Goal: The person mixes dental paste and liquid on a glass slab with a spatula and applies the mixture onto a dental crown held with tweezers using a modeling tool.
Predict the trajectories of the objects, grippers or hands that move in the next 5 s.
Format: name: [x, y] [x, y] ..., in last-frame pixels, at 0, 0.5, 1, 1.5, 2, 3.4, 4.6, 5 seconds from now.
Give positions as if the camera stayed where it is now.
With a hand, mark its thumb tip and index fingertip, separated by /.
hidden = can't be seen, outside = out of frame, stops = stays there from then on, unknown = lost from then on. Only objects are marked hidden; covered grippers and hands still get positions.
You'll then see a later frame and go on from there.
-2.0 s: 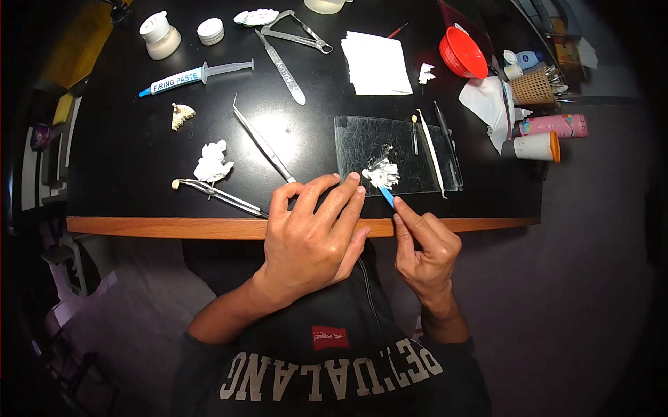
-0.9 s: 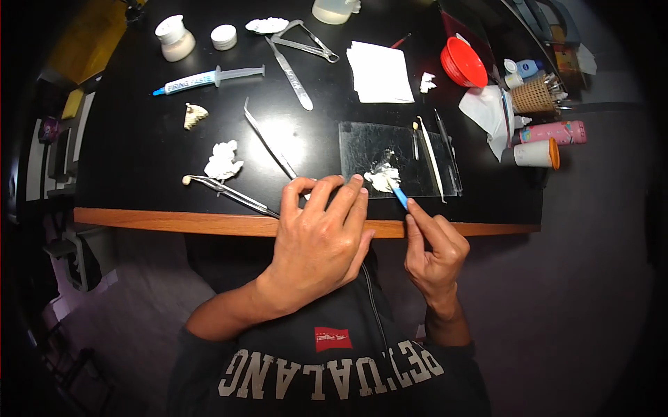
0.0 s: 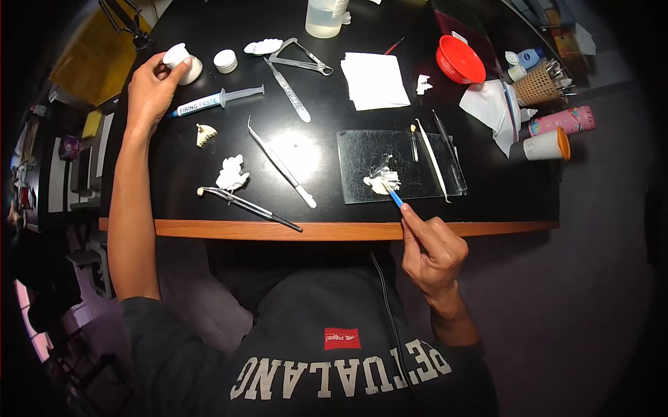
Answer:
blue mixing spatula: [403, 206] [415, 197] [433, 216] [444, 233] [422, 217] [409, 224] [403, 208] [399, 208]
flip-top powder jar: [183, 66] [113, 176] [257, 224] [335, 218] [343, 224] [116, 150] [169, 76] [169, 76]
left hand: [188, 60]/[175, 54] [68, 187]/[110, 122] [225, 219]/[264, 194] [328, 200]/[334, 205] [343, 208]/[335, 225] [92, 137]/[111, 100] [374, 262]/[378, 221] [363, 255]/[368, 213]
right hand: [408, 222]/[404, 202] [422, 215]/[414, 197] [445, 257]/[436, 213] [470, 238]/[454, 219] [436, 203]/[420, 207] [410, 236]/[413, 225] [405, 224]/[406, 204] [405, 224]/[403, 204]

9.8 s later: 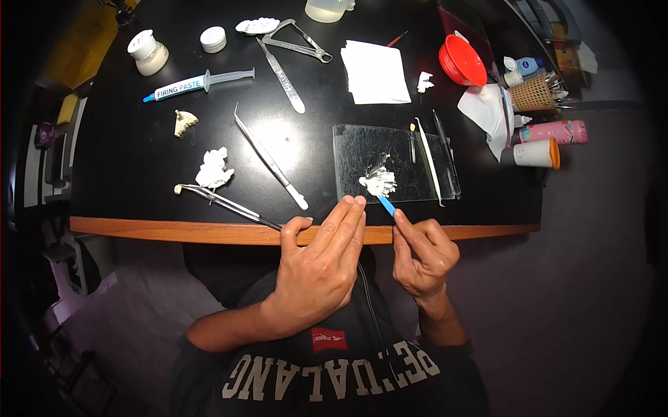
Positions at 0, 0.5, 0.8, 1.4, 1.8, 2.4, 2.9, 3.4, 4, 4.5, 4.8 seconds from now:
blue mixing spatula: [394, 212] [397, 212] [399, 211] [399, 210] [405, 209] [394, 214] [397, 214] [404, 216] [479, 154] [470, 155] [459, 140]
right hand: [398, 226]/[399, 208] [399, 225]/[399, 207] [402, 223]/[403, 204] [403, 225]/[404, 206] [408, 224]/[409, 205] [399, 229]/[397, 208] [403, 228]/[401, 205] [415, 242]/[406, 213] [467, 157]/[469, 145] [456, 152]/[458, 147] [446, 135]/[445, 131]

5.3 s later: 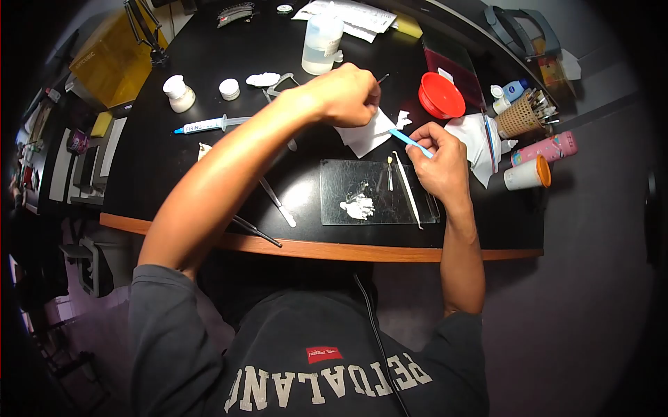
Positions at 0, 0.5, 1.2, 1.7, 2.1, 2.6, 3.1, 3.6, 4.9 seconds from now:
blue mixing spatula: [414, 145] [412, 144] [463, 195] [456, 194] [461, 203] stops
folded white tissue stack: [364, 130] [358, 137] [359, 140] [358, 139] [358, 140] [363, 147] [369, 136] [363, 133] [354, 132]
white modeling tool: [408, 189] [408, 189] [408, 189] [408, 189] [409, 187] [415, 173] [417, 147] [436, 150] [421, 203]
left hand: [362, 109]/[371, 106] [374, 136]/[380, 130] [371, 130]/[376, 125] [367, 119]/[378, 111] [369, 122]/[373, 118] [376, 128]/[380, 125] [389, 115]/[385, 108] [372, 108]/[371, 104] [221, 231]/[215, 217]
right hand: [413, 146]/[414, 141] [409, 145]/[410, 140] [467, 200]/[471, 199] [455, 198]/[459, 195] [409, 196]/[415, 198] [411, 169]/[415, 170] [416, 149]/[420, 154] [437, 154]/[437, 159] [421, 213]/[425, 197]

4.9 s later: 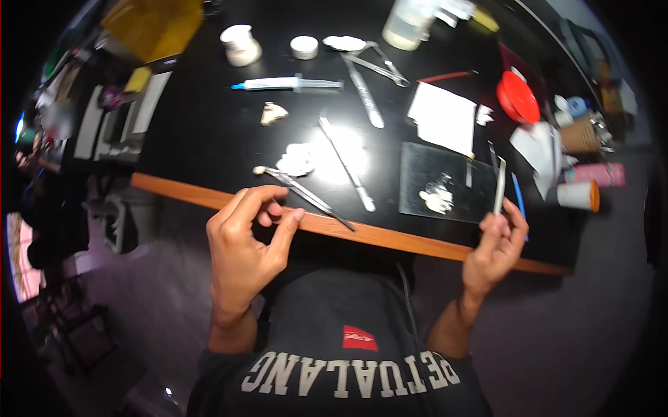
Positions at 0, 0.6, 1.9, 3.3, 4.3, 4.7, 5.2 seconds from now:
white modeling tool: [498, 207] [487, 220] hidden [490, 184] [492, 40] [497, 47] [416, 17]
translucent liquid dropper bottle: [409, 21] [409, 21] [404, 25] [475, 211] [447, 34] [460, 39] [460, 39]
small white bottle cap: [422, 34] [422, 34] [422, 34] [422, 34] [422, 34] [422, 34] [449, 17]
left hand: [291, 208]/[285, 192] [305, 199]/[294, 209] [287, 179]/[275, 217] [286, 185]/[273, 219] [289, 191]/[273, 223] [292, 192]/[273, 225] [292, 197]/[271, 227]
right hand: [497, 218]/[503, 202] [492, 247]/[486, 226] [397, 5]/outside [488, 212]/[481, 206] [435, 31]/[478, 35] [452, 28]/[491, 38] [411, 33]/[409, 28]

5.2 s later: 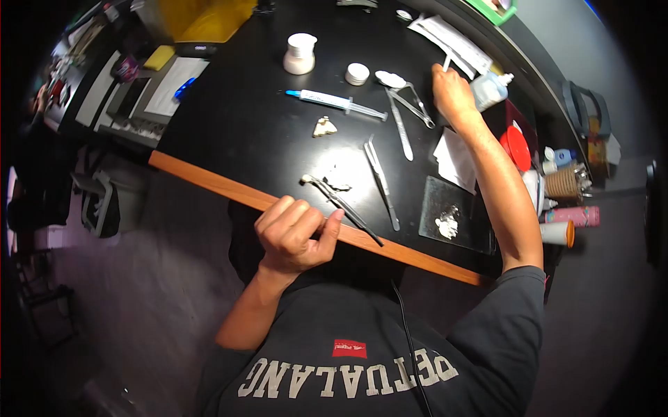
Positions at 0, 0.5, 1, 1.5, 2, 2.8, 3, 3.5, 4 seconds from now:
white modeling tool: [446, 67] [540, 66] [532, 65] [528, 55] [529, 72] [391, 204] [395, 214] [437, 263] [468, 266]
small white bottle cap: [481, 76] [518, 70] [517, 73] hidden hidden [510, 80] [510, 80] hidden hidden
locking tweezers with dental crown: [343, 206] [343, 206] [343, 206] [343, 206] [343, 206] [341, 204] [344, 204] [390, 243] [397, 238]
right hand: [441, 81]/[439, 76] [525, 74]/[520, 68] [532, 82]/[526, 75] [505, 63]/[522, 75] [505, 65]/[524, 78] [362, 221]/[375, 221] [365, 228]/[378, 230] [405, 282]/[423, 287] [463, 266]/[464, 250]

